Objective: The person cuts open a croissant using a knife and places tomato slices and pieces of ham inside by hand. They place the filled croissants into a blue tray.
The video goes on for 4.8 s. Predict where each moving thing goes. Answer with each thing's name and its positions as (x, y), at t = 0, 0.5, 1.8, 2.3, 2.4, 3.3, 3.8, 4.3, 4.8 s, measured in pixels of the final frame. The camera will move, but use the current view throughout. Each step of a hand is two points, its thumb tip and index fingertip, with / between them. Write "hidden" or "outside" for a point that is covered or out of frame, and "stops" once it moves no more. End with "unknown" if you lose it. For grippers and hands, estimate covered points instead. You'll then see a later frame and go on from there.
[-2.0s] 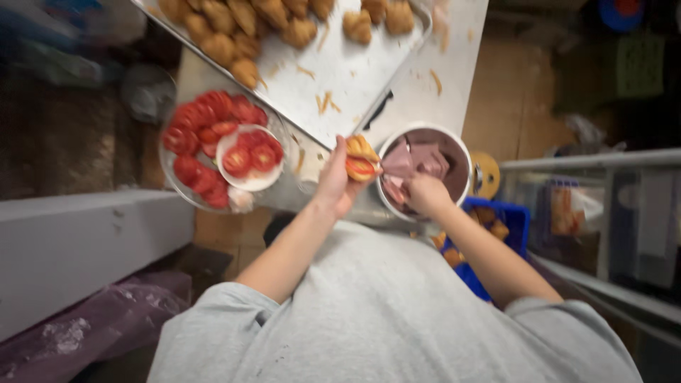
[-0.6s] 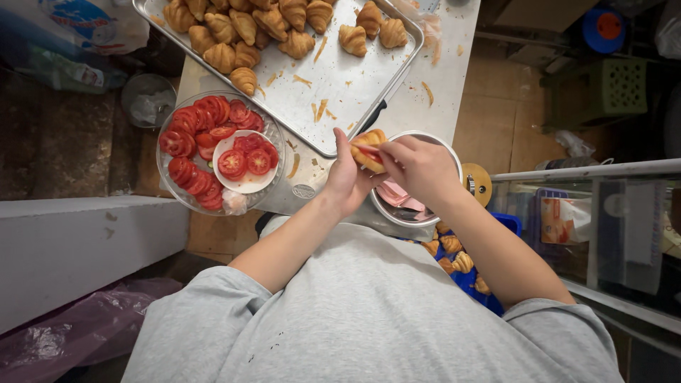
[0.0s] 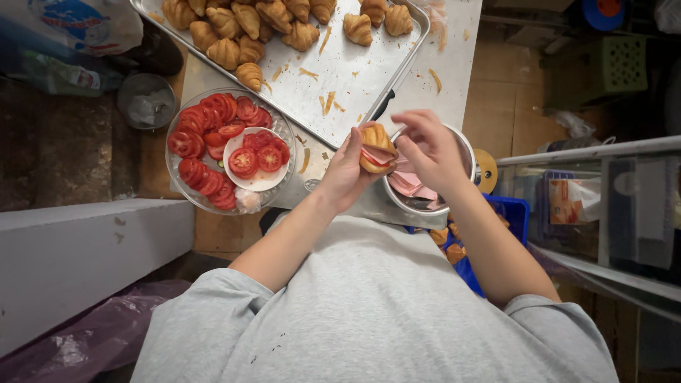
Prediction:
small golden croissant: (376, 147) (366, 144) (495, 282) (501, 286) stops
pink ham piece: (379, 155) (359, 163) hidden hidden hidden hidden hidden hidden hidden
red tomato slice: (243, 162) (243, 162) (243, 162) (243, 162) (243, 162) (243, 162) (243, 162) (396, 182) (401, 191)
left hand: (349, 128)/(376, 123) (330, 126)/(378, 133) (463, 272)/(462, 256) (447, 281)/(449, 266) (446, 279)/(451, 264) (373, 156)/(375, 147) (342, 168)/(335, 154) (346, 168)/(344, 163) (355, 191)/(345, 176)
right hand: (396, 144)/(394, 121) (361, 181)/(366, 137) (456, 346)/(476, 356) (453, 344)/(465, 346) (455, 345)/(466, 346) (481, 122)/(483, 117) (474, 147)/(484, 142) (488, 165)/(494, 164) (504, 159)/(505, 154)

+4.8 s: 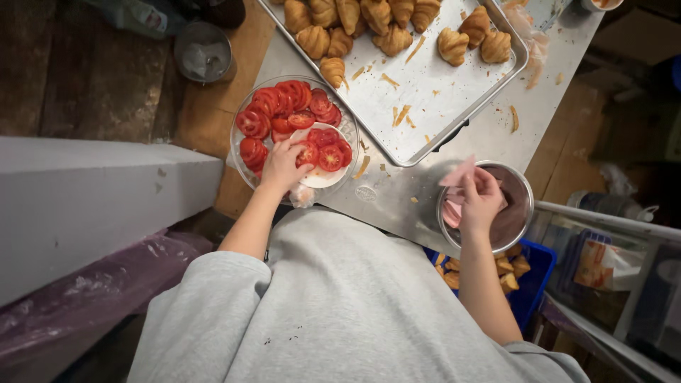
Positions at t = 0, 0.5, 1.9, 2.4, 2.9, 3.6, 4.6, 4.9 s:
small golden croissant: (333, 71) (333, 71) (296, 103) (349, 156) (361, 162) (366, 170) (354, 170) (353, 169)
triangular pink ham slice: (459, 173) (322, 172) (379, 194) (367, 187) (381, 196) (384, 205) (378, 192) (378, 192)
red tomato slice: (306, 154) (301, 151) (381, 196) (367, 185) (379, 194) (382, 203) (376, 190) (375, 190)
left hand: (310, 165)/(304, 147) (291, 145)/(296, 143) (304, 117)/(275, 86) (349, 174)/(348, 149) (363, 184)/(362, 149) (364, 195)/(367, 155) (354, 192)/(352, 155) (353, 191)/(350, 155)
right hand: (468, 175)/(471, 171) (333, 170)/(332, 165) (389, 193)/(388, 186) (380, 182)/(374, 174) (394, 193)/(388, 181) (396, 206)/(395, 192) (390, 192)/(384, 180) (389, 192)/(385, 180)

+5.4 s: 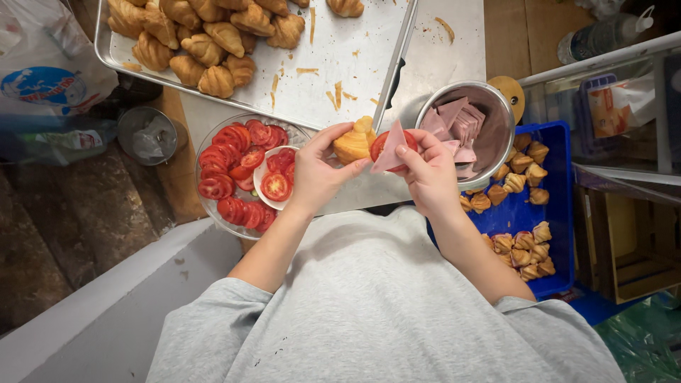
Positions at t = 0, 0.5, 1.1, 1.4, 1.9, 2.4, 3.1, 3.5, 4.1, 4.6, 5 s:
small golden croissant: (354, 144) (364, 147) (360, 144) (363, 146) (365, 141) (369, 142) (369, 142) (367, 134) (376, 133) (365, 132) (365, 136)
triangular pink ham slice: (390, 150) (386, 145) (378, 139) (381, 142) (381, 147) (385, 146) (385, 142) (385, 137) (394, 140) (384, 137) (384, 141)
red tomato slice: (392, 149) (398, 141) (385, 138) (388, 139) (388, 136) (390, 133) (389, 132) (389, 130) (398, 129) (389, 131) (389, 133)
left hand: (365, 160)/(352, 124) (377, 165)/(361, 129) (375, 160)/(354, 125) (379, 162)/(359, 126) (382, 169)/(360, 119) (379, 164)/(368, 117) (379, 162)/(366, 116) (375, 152)/(361, 111) (378, 144)/(367, 109) (379, 155)/(354, 98) (378, 162)/(364, 105)
right hand: (402, 146)/(397, 135) (393, 143)/(388, 133) (382, 141)/(376, 128) (384, 142)/(380, 133) (391, 143)/(383, 129) (389, 141)/(382, 136) (389, 141)/(383, 132) (397, 134)/(384, 128) (402, 141)/(400, 138) (395, 143)/(389, 142) (392, 143)/(388, 140)

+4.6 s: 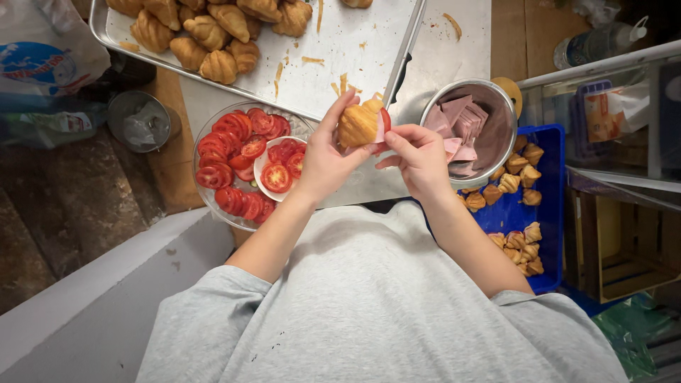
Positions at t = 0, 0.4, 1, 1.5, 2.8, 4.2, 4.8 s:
small golden croissant: (361, 123) (360, 127) (357, 128) (356, 127) (415, 142) (599, 219) (599, 200)
triangular pink ham slice: (380, 128) (380, 132) (378, 132) (376, 132) (414, 152) (603, 220) (599, 204)
red tomato slice: (385, 121) (385, 124) (383, 124) (381, 125) (410, 158) (598, 224) (592, 208)
left hand: (375, 147)/(348, 89) (374, 154)/(358, 95) (370, 153)/(355, 98) (363, 141)/(352, 108) (408, 113)/(424, 124) (594, 221)/(641, 212) (580, 192)/(629, 187)
right hand: (391, 134)/(385, 132) (388, 134)/(384, 131) (389, 133)/(385, 133) (388, 135)/(383, 133) (417, 168)/(424, 120) (557, 221)/(599, 189) (558, 203)/(590, 174)

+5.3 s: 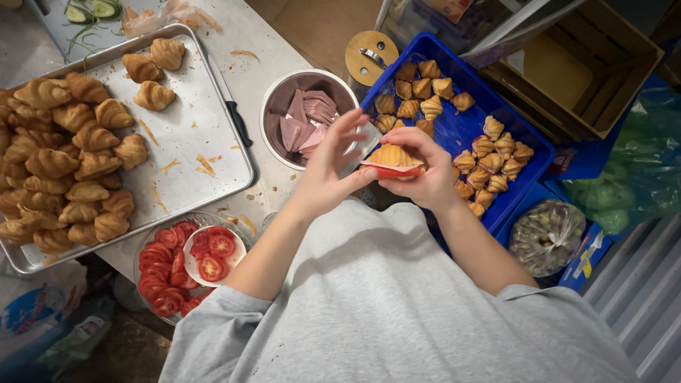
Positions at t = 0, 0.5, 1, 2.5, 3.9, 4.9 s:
small golden croissant: (393, 162) (430, 169) (450, 181) (483, 170) (474, 161) (480, 163)
triangular pink ham slice: (394, 168) (429, 177) hidden hidden (476, 162) (487, 167)
red tomato slice: (395, 173) (425, 177) hidden hidden hidden (486, 154)
left hand: (374, 175)/(358, 115) (398, 146)/(427, 140) (463, 157)/(460, 150) (490, 151)/(491, 133) (471, 135)/(481, 128) (486, 135)/(492, 132)
right hand: (380, 182)/(390, 141) (418, 170)/(445, 147) (481, 179)/(485, 159) (485, 175)/(505, 143) (497, 168)/(508, 135) (513, 167)/(516, 140)

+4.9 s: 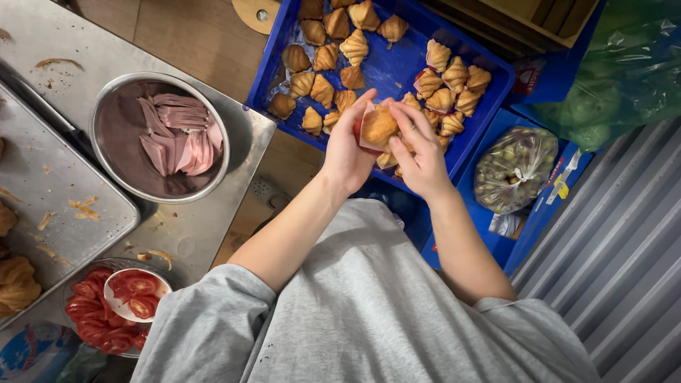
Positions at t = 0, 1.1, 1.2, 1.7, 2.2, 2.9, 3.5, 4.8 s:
small golden croissant: (378, 126) (448, 37) (447, 26) (421, 24) (421, 24) hidden hidden hidden
red tomato slice: (359, 131) (444, 23) (443, 13) (438, 2) hidden hidden hidden hidden
triangular pink ham slice: hidden hidden hidden hidden hidden hidden (232, 82) (178, 249)
red tomato slice: (143, 306) (143, 306) (143, 306) (143, 306) (143, 306) (143, 306) (176, 254) (141, 287)
left hand: (359, 103)/(376, 90) (398, 80)/(402, 84) (395, 86)/(398, 90) (382, 100)/(386, 99) (282, 181)/(287, 166) (164, 264)/(164, 253) (191, 231)/(177, 234) (167, 257)/(166, 238)
right hand: (393, 140)/(390, 107) (441, 37)/(459, 19) (439, 27)/(457, 8) (425, 48)/(446, 29) (322, 165)/(315, 148) (215, 103)/(221, 88) (224, 78)/(225, 74) (172, 247)/(171, 241)

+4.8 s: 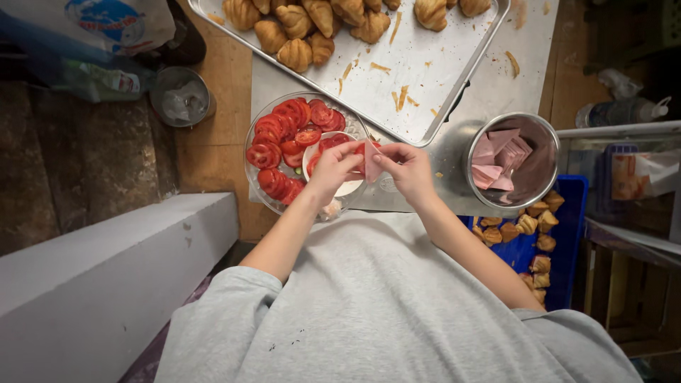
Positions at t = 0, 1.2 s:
triangular pink ham slice: (371, 162) (467, 102)
red tomato slice: (362, 155) (463, 96)
left hand: (360, 155)/(369, 144) outside
right hand: (376, 157)/(375, 152) (472, 95)/(466, 92)

